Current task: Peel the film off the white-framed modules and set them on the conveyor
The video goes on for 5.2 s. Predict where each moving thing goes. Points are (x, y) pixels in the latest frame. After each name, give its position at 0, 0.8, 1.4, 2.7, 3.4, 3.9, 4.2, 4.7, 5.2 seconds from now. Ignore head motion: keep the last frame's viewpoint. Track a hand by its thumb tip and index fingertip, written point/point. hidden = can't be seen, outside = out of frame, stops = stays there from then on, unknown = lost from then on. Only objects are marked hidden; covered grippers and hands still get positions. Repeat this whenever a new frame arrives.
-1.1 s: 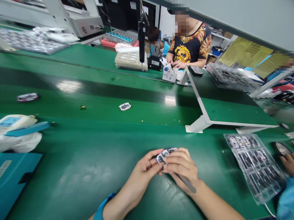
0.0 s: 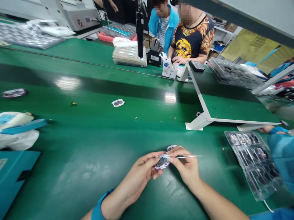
metal tweezers with white tips: (183, 157) (182, 151) stops
left hand: (163, 157)/(166, 155) (166, 163)/(166, 156) (166, 165)/(166, 155) (165, 158)/(164, 155) (163, 156)/(166, 156) (164, 161)/(167, 157) (165, 163)/(168, 157) (165, 164)/(168, 156) (162, 157)/(164, 155)

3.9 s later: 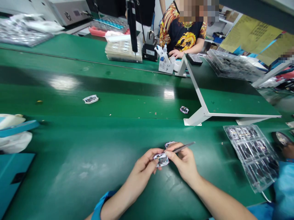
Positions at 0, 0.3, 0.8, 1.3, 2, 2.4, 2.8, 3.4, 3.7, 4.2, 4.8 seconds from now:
white-framed module: (161, 160) (161, 160) (161, 160) (159, 159) (160, 162) (157, 163) (156, 166) (156, 163) (156, 163) (155, 163) (157, 161)
metal tweezers with white tips: (179, 149) (180, 149) (180, 150) (179, 150) (178, 151) (182, 161) (183, 170) (177, 152) (178, 153) (183, 172) (178, 149)
left hand: (161, 158)/(164, 154) (162, 160)/(165, 154) (162, 161)/(165, 153) (159, 155)/(162, 152) (160, 153)/(161, 158) (159, 154)/(159, 158) (160, 155)/(159, 161) (160, 154)/(159, 159) (160, 154)/(159, 158) (157, 155)/(158, 156) (162, 157)/(160, 156)
right hand: (167, 152)/(167, 152) (167, 152)/(168, 153) (167, 153)/(168, 154) (167, 153)/(169, 152) (167, 154)/(168, 153) (165, 163)/(165, 162) (164, 169)/(162, 171) (166, 156)/(166, 155) (166, 156)/(167, 155) (165, 167)/(160, 170) (172, 151)/(173, 149)

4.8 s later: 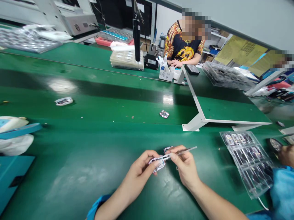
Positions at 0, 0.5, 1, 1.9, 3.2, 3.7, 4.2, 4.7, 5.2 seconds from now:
white-framed module: (157, 164) (158, 164) (153, 158) (160, 167) (157, 169) stops
metal tweezers with white tips: (177, 153) (176, 155) (176, 157) (179, 158) (179, 162) (177, 156) (176, 158) (178, 161) (179, 162)
left hand: (161, 160)/(160, 160) (161, 166)/(163, 158) (155, 156)/(157, 152) (161, 157)/(162, 162) (160, 160)/(161, 166) (160, 160)/(160, 166) (160, 159)/(161, 162) (160, 162)/(161, 161) (161, 164)/(161, 162)
right hand: (171, 155)/(172, 153) (168, 157)/(169, 157) (165, 162)/(166, 162) (166, 162)/(167, 161) (166, 163)/(166, 163) (166, 161)/(167, 161) (165, 161)/(166, 162) (165, 162)/(166, 163) (166, 164)/(166, 163)

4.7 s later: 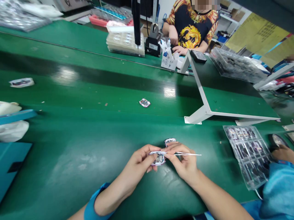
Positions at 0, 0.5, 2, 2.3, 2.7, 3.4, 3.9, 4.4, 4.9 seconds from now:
white-framed module: (158, 158) (156, 167) (93, 93) stops
white-framed module: (145, 103) (145, 103) (129, 104) (138, 116) (171, 155) (166, 152) (167, 156) (164, 156) (163, 156)
metal tweezers with white tips: (180, 154) (181, 155) hidden (189, 156) (186, 148) (182, 151) (184, 150) (182, 156) (180, 145)
left hand: (161, 154)/(162, 153) (162, 156)/(162, 154) (136, 111)/(134, 103) (146, 120)/(144, 114) (169, 158)/(167, 139) (164, 155)/(166, 139) (169, 160)/(168, 146) (165, 156)/(167, 146) (163, 150)/(165, 148)

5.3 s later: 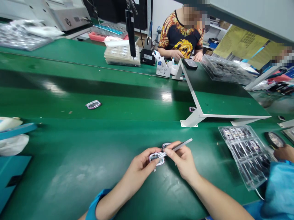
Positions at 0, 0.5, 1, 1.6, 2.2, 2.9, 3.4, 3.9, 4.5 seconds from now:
white-framed module: (157, 159) (158, 159) (158, 158) (159, 158) (163, 157) (162, 158) (162, 158) (161, 159) (160, 160)
left hand: (161, 160)/(162, 152) (161, 162)/(163, 153) (162, 162)/(163, 153) (162, 157)/(163, 152) (157, 152)/(161, 151) (159, 157)/(163, 153) (162, 161)/(165, 153) stops

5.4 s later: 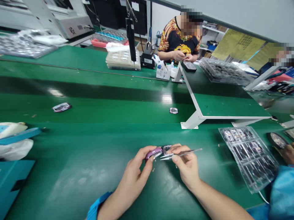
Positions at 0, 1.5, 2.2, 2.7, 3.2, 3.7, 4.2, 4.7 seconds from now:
white-framed module: (154, 153) (92, 134) stops
white-framed module: (174, 111) (174, 111) (180, 108) (172, 152) (158, 159) stops
metal tweezers with white tips: (181, 153) (178, 153) (178, 153) (182, 151) (178, 155) (177, 152) (177, 151) (177, 149)
left hand: (155, 157)/(157, 148) (103, 134)/(100, 125) (169, 110)/(167, 107) (164, 160)/(161, 143) (160, 162)/(161, 147) (161, 163)/(161, 151) (161, 165)/(162, 153) (158, 164)/(162, 155)
right hand: (173, 156)/(173, 154) (167, 154)/(168, 153) (169, 153)/(168, 152) (172, 151)/(172, 151) (167, 159)/(168, 158) (167, 154)/(168, 153) (167, 153)/(167, 153) (167, 151)/(168, 152)

